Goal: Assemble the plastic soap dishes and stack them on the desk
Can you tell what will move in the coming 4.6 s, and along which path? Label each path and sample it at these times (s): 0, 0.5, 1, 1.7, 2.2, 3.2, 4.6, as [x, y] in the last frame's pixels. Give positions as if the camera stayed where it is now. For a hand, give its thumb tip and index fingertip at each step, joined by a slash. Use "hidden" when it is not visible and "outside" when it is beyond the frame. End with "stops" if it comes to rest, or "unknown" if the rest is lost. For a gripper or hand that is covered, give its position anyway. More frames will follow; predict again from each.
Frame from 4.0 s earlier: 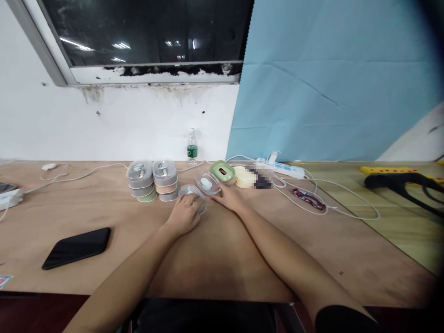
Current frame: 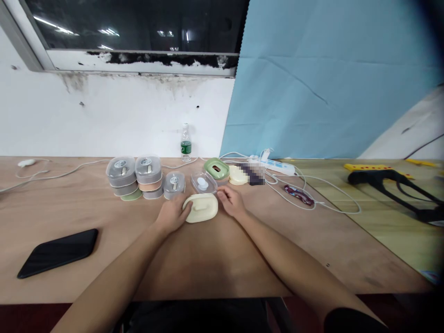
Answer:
cream soap dish base: [201, 207] [204, 216] [205, 216] [200, 223] [200, 223] hidden hidden
green soap dish insert: [216, 168] [219, 170] [228, 161] [199, 194] [202, 215] stops
clear plastic lid: [203, 183] [203, 183] [203, 183] [203, 183] [203, 183] [204, 185] [198, 207]
left hand: [190, 203]/[192, 194] [190, 209]/[196, 204] [192, 211]/[196, 203] [180, 196]/[179, 184] [190, 205]/[184, 216] [187, 200]/[179, 209] [188, 199]/[186, 208]
right hand: [218, 192]/[216, 191] [223, 184]/[221, 181] [229, 179]/[229, 177] [214, 202]/[215, 189] [212, 203]/[224, 205] [211, 197]/[212, 193] [209, 206]/[222, 208]

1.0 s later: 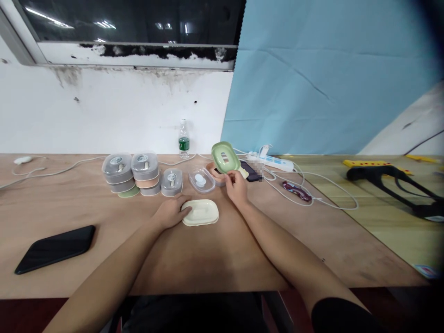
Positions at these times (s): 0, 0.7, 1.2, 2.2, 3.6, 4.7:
cream soap dish base: [201, 213] [194, 220] [194, 220] hidden hidden hidden
green soap dish insert: [225, 157] [195, 190] [199, 211] stops
clear plastic lid: [201, 180] [201, 180] [201, 180] [202, 182] [194, 204] [196, 206]
left hand: [189, 208]/[193, 199] [177, 193]/[176, 181] [187, 202]/[181, 213] [184, 196]/[177, 206] [185, 196]/[183, 205] [189, 198]/[182, 206]
right hand: [227, 176]/[227, 174] [211, 198]/[212, 185] [210, 199]/[221, 202] [209, 193]/[209, 190] [206, 203]/[220, 204] [206, 208]/[220, 203]

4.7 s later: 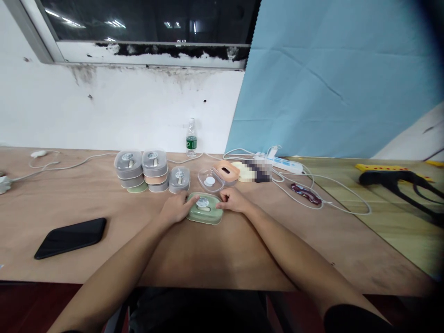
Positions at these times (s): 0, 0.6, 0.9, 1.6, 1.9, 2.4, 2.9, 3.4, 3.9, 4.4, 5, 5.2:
green soap dish insert: [205, 211] [195, 196] [190, 189] [178, 176] [179, 175] stops
clear plastic lid: [204, 203] [194, 188] [189, 182] [178, 170] [179, 168] stops
cream soap dish base: [244, 171] [244, 171] [244, 171] [244, 171] [244, 171] [242, 169] [242, 168] [244, 160] [207, 199] [208, 212] stops
left hand: [197, 196]/[189, 203] [184, 182]/[182, 185] unknown
right hand: [214, 206]/[227, 202] [220, 196]/[221, 201] [213, 197]/[218, 201] [212, 196]/[217, 200] [221, 187]/[224, 194] [247, 174]/[247, 174] [241, 180]/[243, 177] [245, 174]/[251, 172] [221, 189]/[222, 192] [218, 190]/[218, 185] [220, 190]/[226, 187] [224, 190]/[224, 190]

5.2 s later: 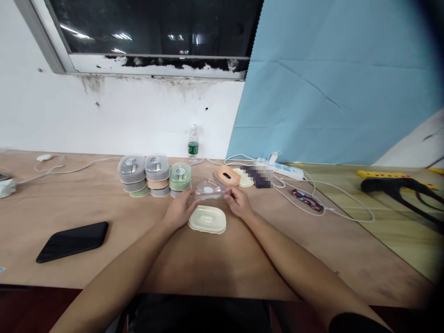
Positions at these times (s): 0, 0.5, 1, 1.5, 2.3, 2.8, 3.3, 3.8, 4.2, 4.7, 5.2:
peach soap dish insert: [227, 176] [226, 175] [232, 168] [222, 193] [217, 225] [215, 226] [215, 226] [215, 226] [215, 226] [215, 230] [213, 221]
clear plastic lid: [209, 190] [207, 189] [207, 201] [208, 201] [209, 201] [211, 200] [211, 201] [214, 207] [215, 217] [214, 221] [213, 213]
left hand: [197, 201]/[195, 188] [196, 200]/[196, 192] [201, 209]/[198, 198] [201, 207]/[197, 194] [206, 212]/[206, 207] [200, 205]/[201, 201] [197, 207]/[197, 203] [198, 202]/[198, 192] [204, 212]/[206, 209] [205, 220]/[207, 212] [201, 203]/[202, 205]
right hand: [225, 195]/[225, 196] [228, 188]/[230, 183] [231, 184]/[241, 182] [237, 204]/[237, 195] [223, 212]/[235, 220] [221, 212]/[234, 217] [226, 207]/[225, 204] [229, 202]/[233, 206] [223, 209]/[237, 216] [222, 211]/[233, 216] [221, 219]/[216, 203]

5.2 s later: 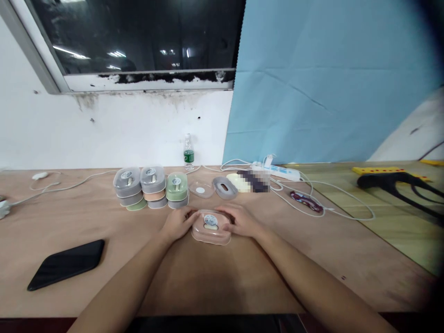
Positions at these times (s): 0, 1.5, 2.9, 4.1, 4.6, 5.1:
peach soap dish insert: [212, 230] [176, 179] stops
clear plastic lid: [211, 222] [177, 171] stops
cream soap dish base: [239, 182] [239, 182] [239, 182] [232, 190] [217, 215] [214, 229]
grey soap dish insert: [224, 188] [224, 188] [224, 188] [243, 177] [227, 191] [230, 205]
left hand: [198, 212]/[200, 214] [198, 220]/[196, 211] [198, 221]/[196, 211] [199, 222]/[197, 210] [206, 231]/[206, 218] [208, 244]/[201, 233]
right hand: [220, 228]/[214, 211] [171, 187]/[185, 167] [232, 203]/[230, 196] [234, 191]/[236, 187] [233, 196]/[233, 198] [240, 193]/[246, 193]

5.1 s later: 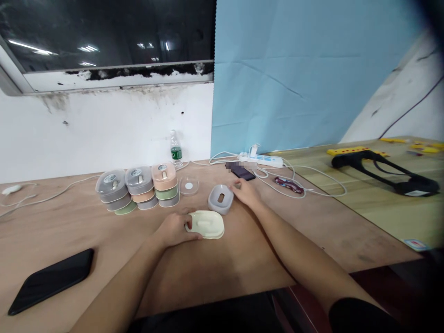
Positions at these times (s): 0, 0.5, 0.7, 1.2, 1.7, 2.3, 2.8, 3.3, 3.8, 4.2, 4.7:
cream soap dish base: [205, 224] [204, 230] [203, 229] [203, 230] [203, 230] [203, 230] [203, 230] [197, 233] [196, 230] [199, 229] [201, 231]
grey soap dish insert: [221, 198] [223, 199] [220, 195] [212, 199] [211, 198] [207, 201] [199, 225] [196, 220] [195, 218] [198, 217] [199, 219]
clear plastic lid: [189, 186] [189, 186] [189, 186] [189, 186] [189, 186] [189, 186] [189, 186] [189, 186] [189, 186] [189, 186] [201, 188]
left hand: [201, 239]/[194, 229] [197, 223]/[197, 216] [196, 220]/[196, 215] [194, 216]/[193, 206] [194, 216]/[192, 203] [193, 216]/[190, 201] [193, 218]/[194, 209] [192, 215]/[193, 206] [191, 216]/[190, 203] [193, 219]/[191, 204] [199, 236]/[197, 206]
right hand: [229, 186]/[234, 184] [227, 191]/[230, 182] [230, 190]/[233, 190] [221, 194]/[220, 185] [214, 208]/[213, 187] [211, 214]/[208, 189] [206, 241]/[193, 206] [206, 236]/[195, 205] [205, 233]/[195, 203] [202, 193]/[198, 187] [201, 198]/[210, 192]

